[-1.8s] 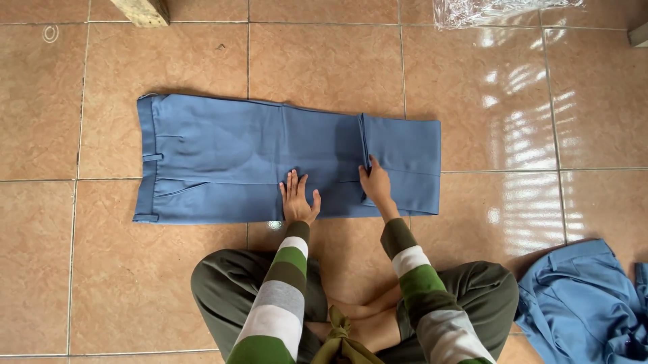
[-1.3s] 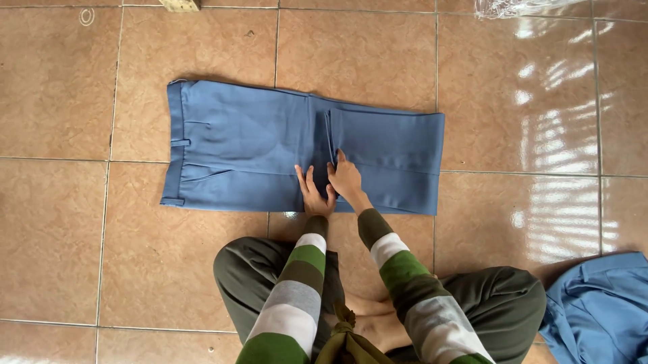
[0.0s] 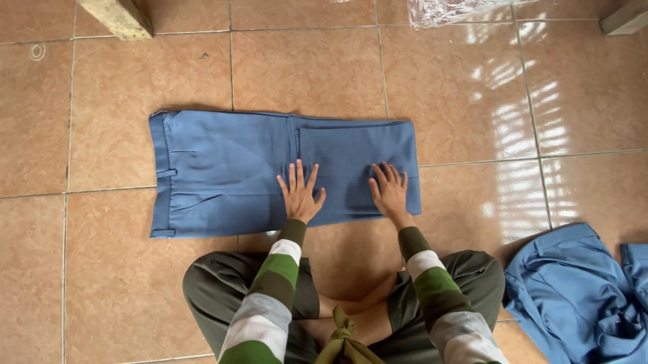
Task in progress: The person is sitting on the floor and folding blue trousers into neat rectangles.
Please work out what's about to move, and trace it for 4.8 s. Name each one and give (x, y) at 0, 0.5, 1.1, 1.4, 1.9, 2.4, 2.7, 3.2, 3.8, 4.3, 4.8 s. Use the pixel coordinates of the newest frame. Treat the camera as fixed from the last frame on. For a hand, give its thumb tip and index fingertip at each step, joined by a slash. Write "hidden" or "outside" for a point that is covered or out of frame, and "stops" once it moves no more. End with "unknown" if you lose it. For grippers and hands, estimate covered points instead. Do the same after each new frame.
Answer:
blue trousers: (283, 170) (283, 170) (283, 170) (283, 170) (289, 174) (310, 175) (367, 177) (345, 177) (365, 172) (343, 169) (332, 168)
left hand: (319, 189)/(317, 165) (316, 190)/(312, 165) (317, 191)/(313, 166) (317, 192)/(313, 166) (318, 193)/(313, 168) (324, 192)/(317, 173) (301, 186)/(281, 168) (296, 187)/(273, 173) (299, 196)/(288, 176) (290, 192)/(286, 176) (275, 181)/(280, 180)
right hand: (370, 180)/(373, 165) (371, 177)/(378, 158) (324, 172)/(327, 150) (376, 151)/(385, 132) (405, 181)/(419, 178) (432, 182)/(432, 184) (487, 173)/(499, 166) (393, 176)/(408, 166) (416, 172)/(429, 160) (315, 171)/(323, 159) (279, 181)/(284, 167)

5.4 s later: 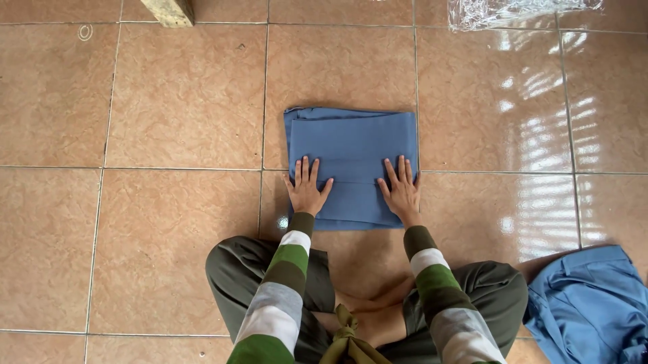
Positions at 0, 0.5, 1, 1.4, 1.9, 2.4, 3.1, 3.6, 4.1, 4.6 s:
blue trousers: (352, 169) (352, 169) (361, 167) (371, 160) (377, 169) (377, 170) (363, 168) (405, 145) (367, 162) (363, 172)
left hand: (330, 179)/(317, 159) (332, 181)/(313, 157) (334, 179)/(320, 154) (353, 165)/(338, 140) (355, 195)/(341, 171) (355, 195)/(338, 172) (404, 153)/(386, 140) (397, 137)/(389, 134) (317, 144)/(308, 143) (324, 195)/(301, 196)
right hand: (379, 179)/(387, 159) (338, 173)/(341, 150) (383, 147)/(392, 124) (397, 168)/(433, 165) (368, 191)/(377, 171) (415, 181)/(441, 174) (385, 184)/(386, 167) (432, 165)/(406, 165) (412, 164)/(419, 159) (406, 189)/(417, 195)

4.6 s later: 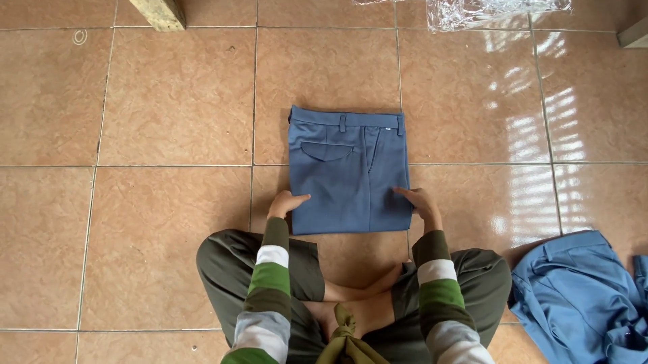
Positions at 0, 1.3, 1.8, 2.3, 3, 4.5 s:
blue trousers: (349, 172) (355, 163) (355, 163) (349, 171) (338, 170) (84, 340)
left hand: (312, 195)/(290, 197) (333, 150)/(312, 133) (324, 156)/(305, 137) (315, 166)/(296, 172) (301, 155)/(289, 153) outside
right hand: (391, 188)/(403, 195) (373, 155)/(390, 137) (387, 162)/(400, 143) (384, 170)/(400, 175) (371, 161)/(380, 153) (100, 293)/(105, 271)

